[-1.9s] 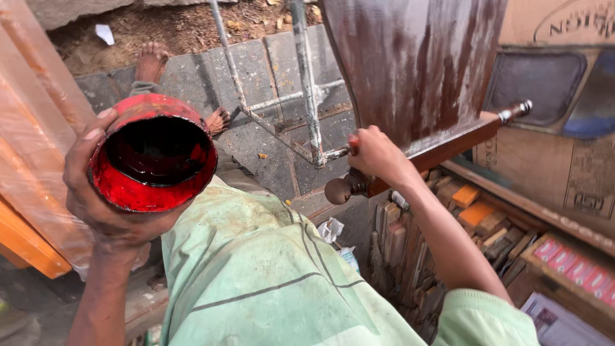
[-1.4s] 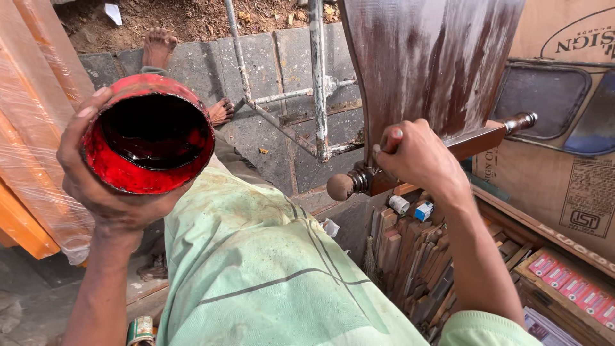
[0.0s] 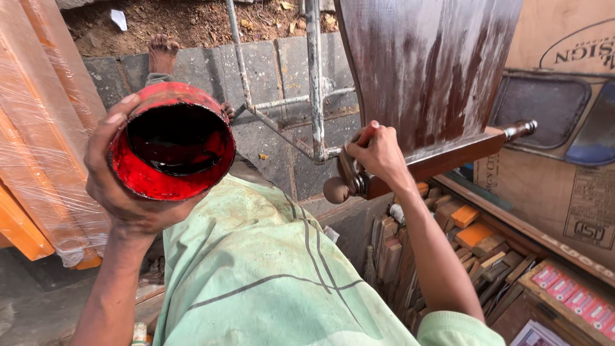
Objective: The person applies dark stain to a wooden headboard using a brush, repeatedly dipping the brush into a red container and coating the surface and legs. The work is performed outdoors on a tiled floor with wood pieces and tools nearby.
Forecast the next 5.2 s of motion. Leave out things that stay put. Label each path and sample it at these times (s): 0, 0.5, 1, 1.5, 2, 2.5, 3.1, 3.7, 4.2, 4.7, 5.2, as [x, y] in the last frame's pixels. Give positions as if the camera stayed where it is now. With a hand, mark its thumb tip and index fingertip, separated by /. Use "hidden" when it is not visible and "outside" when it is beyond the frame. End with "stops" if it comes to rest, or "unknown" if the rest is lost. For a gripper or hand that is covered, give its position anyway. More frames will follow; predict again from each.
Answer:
red stain container: [172, 144] [224, 130] [256, 129] [268, 141] [346, 158] [348, 141] [343, 121] [345, 114] [375, 144] [397, 141] [409, 139]
red-handled paintbrush: [354, 159] [372, 238] [390, 172] [463, 253] [401, 224] [321, 234] [325, 236] [307, 250] [265, 205] [282, 222] [296, 232]
left hand: [215, 168]/[112, 117] [255, 163]/[194, 96] [273, 159]/[237, 94] [269, 175]/[262, 104] [314, 182]/[369, 122] [314, 164]/[378, 106] [311, 144]/[375, 89] [312, 143]/[379, 79] [333, 169]/[407, 124] [348, 160]/[442, 127] [356, 161]/[451, 128]
right hand: [347, 144]/[355, 143] [372, 247]/[378, 237] [382, 174]/[387, 161] [458, 254]/[473, 245] [392, 216]/[414, 209] [337, 253]/[335, 242] [316, 249]/[322, 248] [302, 260]/[304, 257] [261, 228]/[259, 226] [283, 234]/[284, 227] [290, 244]/[294, 238]

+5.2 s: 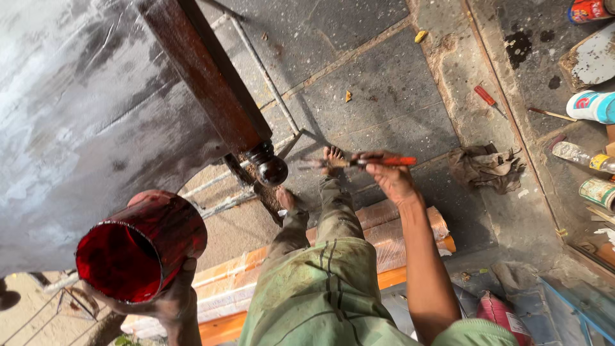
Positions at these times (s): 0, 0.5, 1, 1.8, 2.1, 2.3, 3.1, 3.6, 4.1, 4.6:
red stain container: [139, 250] [128, 266] [109, 279] [36, 302] [52, 302] [61, 303] [65, 307] [56, 309] stops
red-handled paintbrush: [356, 162] [332, 150] [322, 179] [256, 235] [264, 246] [272, 201] [254, 187] [274, 191] [268, 179] [246, 194]
left hand: [194, 256]/[89, 289] [182, 268]/[80, 304] [168, 273]/[60, 323] [82, 295]/outside [94, 299]/[22, 310] [98, 302]/[32, 310] [102, 306]/[38, 314] [94, 308]/[26, 314] [96, 308]/[27, 313] [92, 308]/[29, 305]
right hand: [371, 170]/[367, 160] [342, 159]/[338, 146] [333, 190]/[330, 178] [257, 241]/[259, 238] [263, 248]/[258, 239] [273, 220]/[271, 207] [255, 194]/[256, 191] [273, 215]/[273, 208] [261, 208]/[276, 200] [249, 196]/[247, 189]

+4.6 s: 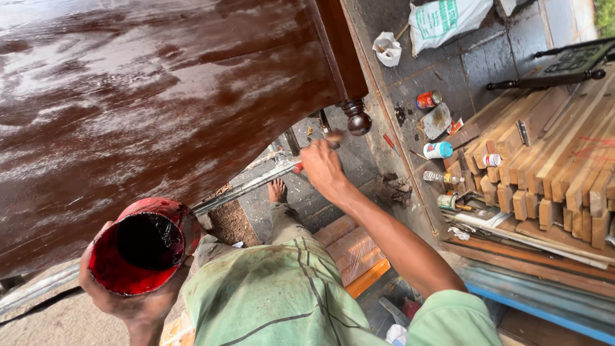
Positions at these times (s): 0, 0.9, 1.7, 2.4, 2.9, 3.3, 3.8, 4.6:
red stain container: [142, 248] [149, 241] [215, 209] [323, 158] [392, 154] [421, 162] [412, 134] [328, 46]
red-handled paintbrush: [320, 151] [381, 149] [358, 161] [366, 167] [482, 187] [447, 171] [410, 202] [347, 175]
left hand: [191, 254]/[99, 246] [197, 247]/[106, 239] [242, 233]/[181, 192] [337, 188]/[303, 137] [388, 179]/[386, 128] [409, 182]/[420, 137] [403, 160]/[409, 107] [312, 92]/[328, 25]
right hand: [325, 150]/[320, 146] [375, 151]/[375, 145] [367, 176]/[365, 171] [379, 173]/[373, 172] [485, 190]/[490, 181] [442, 168]/[447, 152] [423, 212]/[418, 206] [348, 184]/[350, 182]

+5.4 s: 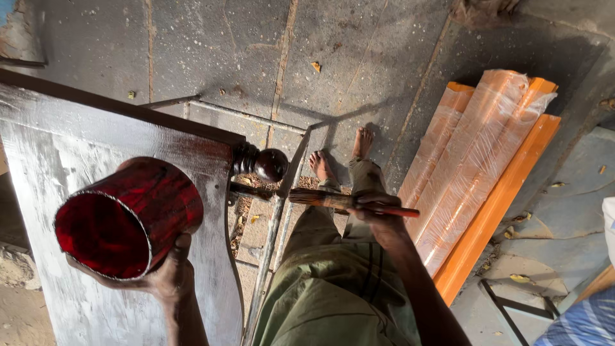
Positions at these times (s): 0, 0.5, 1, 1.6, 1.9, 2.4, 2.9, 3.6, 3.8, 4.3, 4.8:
red stain container: [127, 219] [114, 238] [113, 296] outside outside outside outside outside outside outside outside
red-handled paintbrush: [346, 202] [347, 162] [331, 150] [341, 170] [342, 177] [312, 222] [338, 204] [284, 205] [277, 215] [282, 225] [374, 149]
left hand: [185, 239]/[101, 247] [184, 244]/[136, 237] [179, 295]/[134, 293] outside outside outside outside outside outside outside outside
right hand: [358, 215]/[360, 202] [353, 159]/[351, 153] [338, 153]/[338, 149] [351, 179]/[350, 173] [354, 175]/[348, 171] [326, 223]/[302, 225] [349, 201]/[320, 215] [293, 222]/[291, 212] [289, 229]/[288, 221] [284, 225]/[261, 222] [378, 158]/[376, 143]

